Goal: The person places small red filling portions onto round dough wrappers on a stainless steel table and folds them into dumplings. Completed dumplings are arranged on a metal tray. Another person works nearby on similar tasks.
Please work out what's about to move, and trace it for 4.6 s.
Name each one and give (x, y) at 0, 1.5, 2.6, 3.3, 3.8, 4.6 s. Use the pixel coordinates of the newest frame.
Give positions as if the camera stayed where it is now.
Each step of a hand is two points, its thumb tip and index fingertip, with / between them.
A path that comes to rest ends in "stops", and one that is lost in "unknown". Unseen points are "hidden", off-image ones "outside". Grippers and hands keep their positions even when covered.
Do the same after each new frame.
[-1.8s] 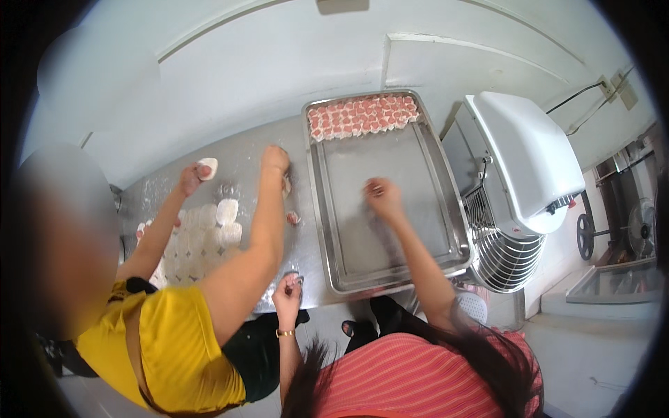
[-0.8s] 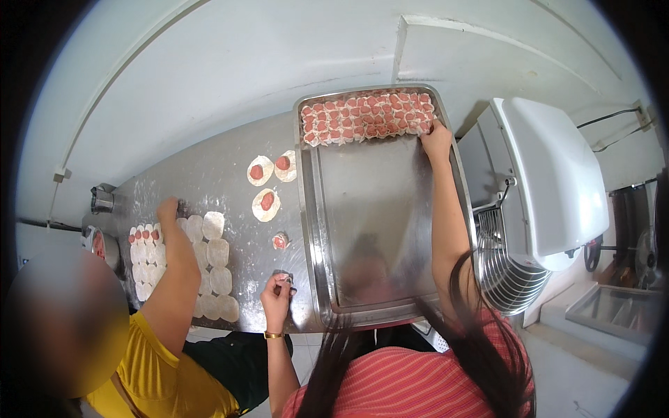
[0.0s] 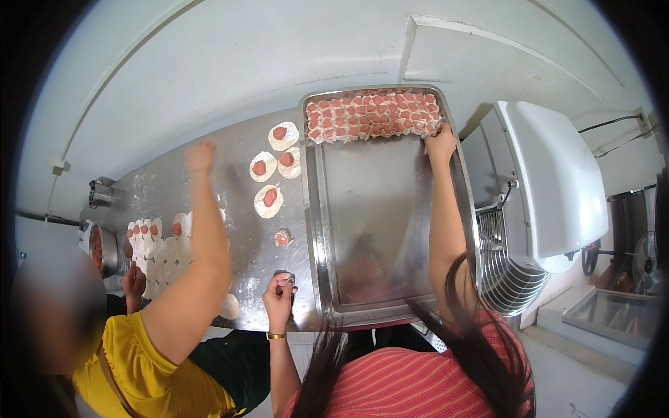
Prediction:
folded dumpling with red filling: (282, 238) (436, 144) (441, 128) (440, 126) hidden hidden
small metal spatula: (292, 282) (279, 276) (277, 280) (274, 284) (276, 280) (286, 218)
left hand: (290, 283)/(289, 278) (278, 280)/(276, 278) (276, 282)/(275, 281) (280, 279)/(277, 278) (277, 280)/(275, 278) (293, 218)/(286, 219)
right hand: (432, 134)/(438, 127) (440, 150)/(438, 139) (447, 133)/(443, 117) (448, 139)/(447, 131) (422, 147)/(418, 141) (386, 146)/(385, 138)

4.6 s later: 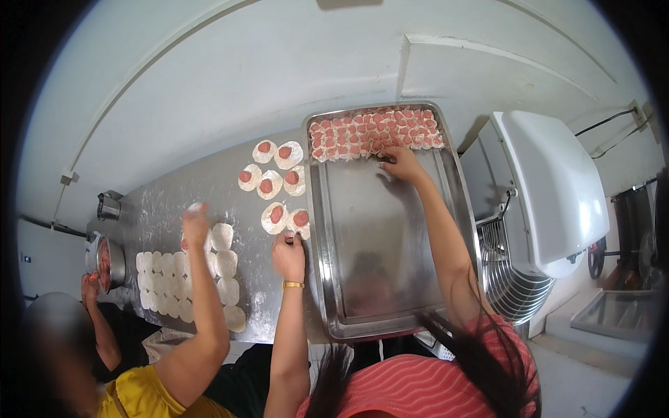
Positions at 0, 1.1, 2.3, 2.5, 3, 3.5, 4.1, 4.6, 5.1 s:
small metal spatula: (290, 236) hidden (283, 326) (289, 325) (292, 328) (290, 326) (288, 325) (270, 293) (263, 275)
dough wrapper with red filling: (300, 222) (290, 309) (292, 316) (294, 317) (297, 318) (296, 317) (295, 316) (333, 214) (329, 165)
left hand: (296, 236)/(289, 238) (275, 319)/(276, 310) (291, 325)/(286, 320) (297, 322)/(287, 319) (301, 324)/(292, 317) (293, 329)/(288, 327) (297, 325)/(289, 319) (272, 295)/(267, 290) (269, 277)/(262, 273)
right hand: (383, 164)/(382, 156) (296, 302)/(294, 301) (301, 314)/(293, 304) (302, 320)/(293, 311) (303, 311)/(292, 309) (292, 320)/(286, 315) (299, 315)/(292, 312) (335, 219)/(330, 205) (333, 171)/(338, 159)

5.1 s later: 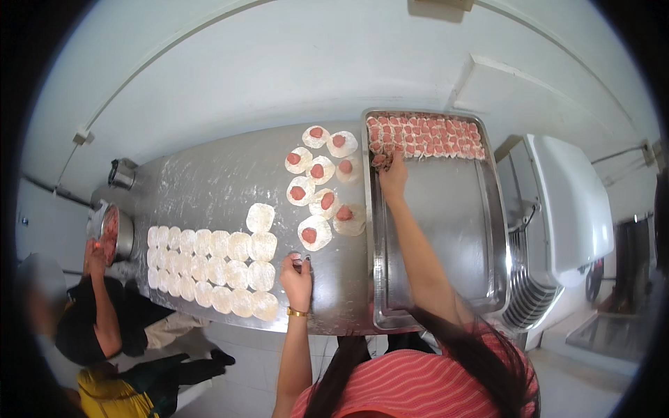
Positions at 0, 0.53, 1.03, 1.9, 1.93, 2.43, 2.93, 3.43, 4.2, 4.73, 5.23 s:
small metal spatula: (300, 261) (302, 248) (297, 244) (298, 262) (297, 262) (305, 272) hidden hidden hidden (297, 208) (286, 239)
dough wrapper with red filling: (314, 233) (314, 233) (305, 238) (310, 257) (310, 257) (316, 266) (324, 268) (323, 266) (321, 262) (362, 234) (392, 159)
dough wrapper with red filling: (300, 191) (300, 191) (300, 191) (300, 191) (300, 191) (300, 191) (300, 191) (300, 191) (300, 191) (298, 192) (296, 223)
left hand: (307, 263)/(299, 259) (307, 250)/(299, 244) (301, 245)/(299, 245) (307, 260)/(305, 253) (307, 260)/(304, 254) (316, 270)/(311, 262) (327, 270)/(322, 262) (332, 270)/(325, 263) (328, 267)/(322, 259) (297, 208)/(292, 206) (285, 233)/(284, 232)
right hand: (383, 166)/(390, 155) (388, 166)/(394, 156) (339, 244)/(336, 234) (322, 254)/(322, 245) (322, 255)/(321, 246) (330, 264)/(328, 253) (339, 263)/(332, 254) (338, 265)/(332, 257) (341, 262)/(330, 250) (364, 235)/(364, 221) (392, 164)/(398, 148)

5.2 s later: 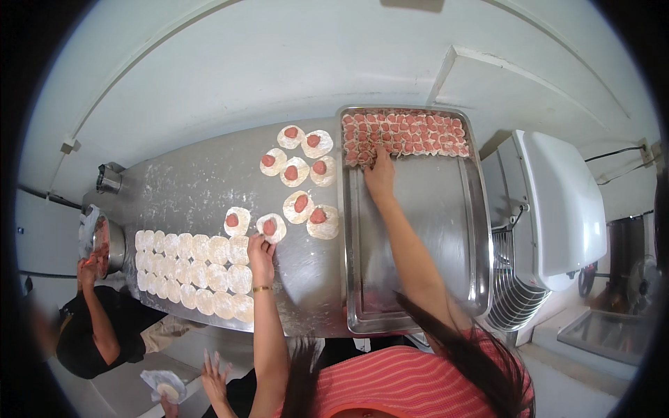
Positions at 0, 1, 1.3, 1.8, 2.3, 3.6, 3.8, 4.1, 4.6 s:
small metal spatula: (263, 241) (288, 286) (295, 299) (288, 305) (299, 304) hidden hidden (303, 302) (278, 253)
dough wrapper with red filling: (271, 227) (299, 283) (300, 289) (291, 298) (306, 300) (307, 301) (308, 302) (310, 300) (389, 191)
dough wrapper with red filling: (236, 220) (236, 220) (236, 220) (236, 220) (236, 220) (236, 220) (236, 220) (236, 220) (290, 238)
left hand: (262, 235)/(262, 234) (290, 289)/(289, 278) (292, 300)/(292, 287) (295, 300)/(289, 297) (308, 301)/(299, 294) (317, 301)/(308, 295) (314, 302)/(305, 296) (311, 301)/(304, 295) (283, 256)/(274, 254)
right hand: (370, 163)/(376, 146) (311, 276)/(310, 272) (315, 286)/(311, 278) (308, 298)/(306, 288) (317, 294)/(313, 287) (319, 295)/(313, 292) (320, 293)/(314, 288) (318, 296)/(311, 289) (381, 195)/(383, 186)

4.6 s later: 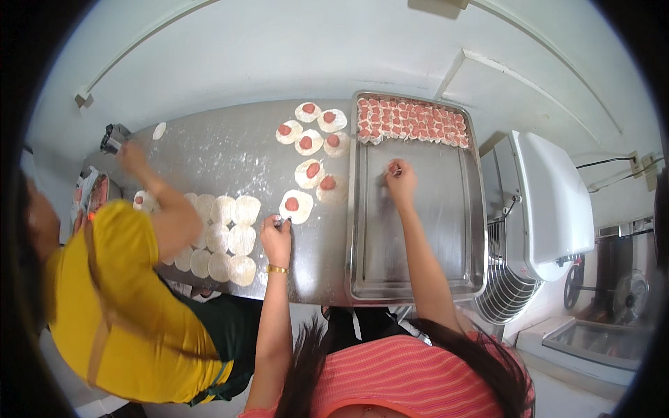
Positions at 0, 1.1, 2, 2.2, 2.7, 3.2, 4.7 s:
small metal spatula: (282, 220) hidden (287, 269) (290, 273) (300, 268) hidden (312, 209)
dough wrapper with red filling: (395, 169) (387, 141) stops
dough wrapper with red filling: (296, 206) (290, 243) (293, 264) (298, 266) (308, 268) (307, 270) (408, 163)
left hand: (287, 224)/(278, 221) (276, 249)/(278, 236) (292, 267)/(287, 265) (299, 273)/(292, 266) (312, 271)/(304, 263) (315, 272)/(305, 266) (316, 209)/(307, 207)
right hand: (387, 173)/(389, 165) (304, 233)/(301, 232) (308, 265)/(306, 259) (318, 264)/(315, 254) (318, 261)/(315, 256) (316, 265)/(310, 261) (404, 169)/(408, 155)

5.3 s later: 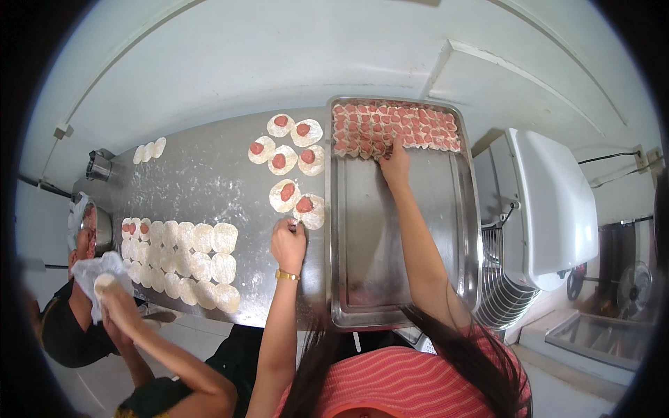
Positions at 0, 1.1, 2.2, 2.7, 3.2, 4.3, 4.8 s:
small metal spatula: (294, 225) (277, 290) (274, 297) (285, 294) hidden (278, 290) (279, 210)
dough wrapper with red filling: (309, 210) (284, 287) (280, 292) (289, 293) (290, 294) (285, 292) (402, 161)
left hand: (298, 224)/(293, 224) (281, 292)/(281, 279) (287, 297)/(280, 287) (295, 293)/(286, 287) (294, 291)/(287, 286) (284, 291)/(280, 284) (286, 211)/(277, 209)
right hand: (382, 153)/(390, 138) (296, 283)/(293, 274) (300, 287)/(295, 275) (305, 283)/(297, 279) (304, 285)/(296, 278) (299, 289)/(290, 284) (398, 164)/(405, 152)

